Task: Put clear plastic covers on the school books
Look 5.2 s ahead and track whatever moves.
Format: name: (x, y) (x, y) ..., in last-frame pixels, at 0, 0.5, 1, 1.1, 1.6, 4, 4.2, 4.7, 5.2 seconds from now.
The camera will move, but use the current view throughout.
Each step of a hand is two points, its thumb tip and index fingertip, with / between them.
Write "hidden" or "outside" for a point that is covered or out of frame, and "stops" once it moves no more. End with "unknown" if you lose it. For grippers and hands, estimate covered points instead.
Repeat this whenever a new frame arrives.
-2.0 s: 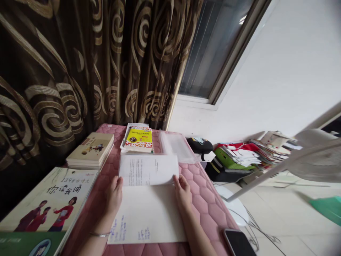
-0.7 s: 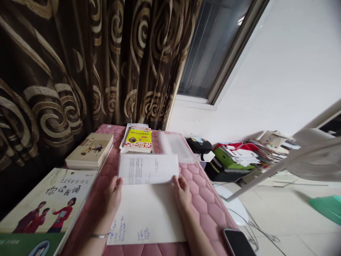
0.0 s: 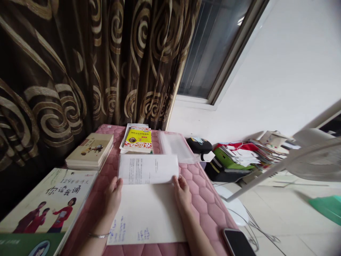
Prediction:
school book with white pages in a clear plastic cover: (148, 196) (147, 196) (147, 196) (147, 196) (148, 196) (143, 221) (144, 221) (143, 220) (142, 218)
left hand: (121, 179)/(121, 183) (121, 179)/(121, 183) (121, 179)/(121, 182) (121, 179)/(121, 182) (121, 179)/(120, 185) outside (113, 194)/(111, 195) (118, 186)/(115, 182) (147, 192)/(148, 182)
right hand: (174, 175)/(173, 180) (175, 175)/(173, 180) (174, 176)/(172, 179) (174, 176)/(172, 180) (174, 175)/(174, 182) (169, 183)/(168, 183) stops

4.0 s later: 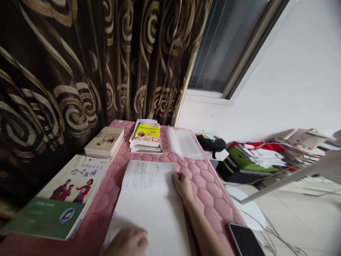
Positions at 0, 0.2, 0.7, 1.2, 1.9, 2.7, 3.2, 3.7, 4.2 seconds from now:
school book with white pages in a clear plastic cover: (149, 205) (150, 205) (149, 204) (149, 203) (150, 201) (150, 198) stops
left hand: (141, 242)/(144, 240) (123, 178)/(121, 180) (127, 173)/(125, 170) (153, 181)/(155, 173) (144, 180)/(146, 170) (145, 168)/(146, 159) (145, 168)/(145, 159) (156, 171)/(158, 162) (143, 167)/(143, 159)
right hand: (174, 175)/(174, 174) (176, 174)/(175, 174) (176, 173)/(176, 174) (175, 174)/(173, 171) (159, 182)/(161, 172) (156, 179)/(160, 171) (160, 166)/(165, 160) (162, 167)/(167, 160) (155, 167)/(161, 160)

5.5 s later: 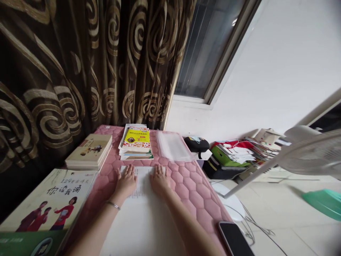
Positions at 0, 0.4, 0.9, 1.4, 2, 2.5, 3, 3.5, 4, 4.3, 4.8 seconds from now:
left hand: (134, 176)/(135, 167) (134, 176)/(134, 167) (120, 194)/(118, 184) (119, 197)/(119, 188) (121, 195)/(118, 188) (119, 197)/(119, 189) (119, 196)/(119, 188) (120, 195)/(117, 186) (147, 190)/(150, 184) (167, 196)/(165, 185) (168, 197)/(165, 185)
right hand: (150, 175)/(154, 166) (152, 175)/(156, 167) (151, 176)/(155, 167) (118, 171)/(127, 168) (117, 183)/(123, 181) (120, 170)/(125, 167) (120, 168)/(125, 169) (139, 194)/(142, 181) (159, 191)/(155, 182) (169, 182)/(167, 182) (164, 165)/(168, 167)

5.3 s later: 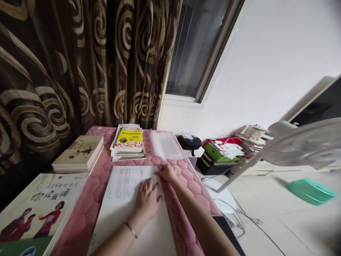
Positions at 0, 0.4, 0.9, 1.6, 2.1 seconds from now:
left hand: (160, 194)/(158, 183) (159, 194)/(155, 183) (158, 194)/(155, 183) (129, 179)/(130, 169) (128, 179)/(130, 168)
right hand: (157, 173)/(161, 172) (158, 174)/(161, 173) (157, 172)/(159, 169) (153, 181)/(150, 178) (134, 174)/(139, 166)

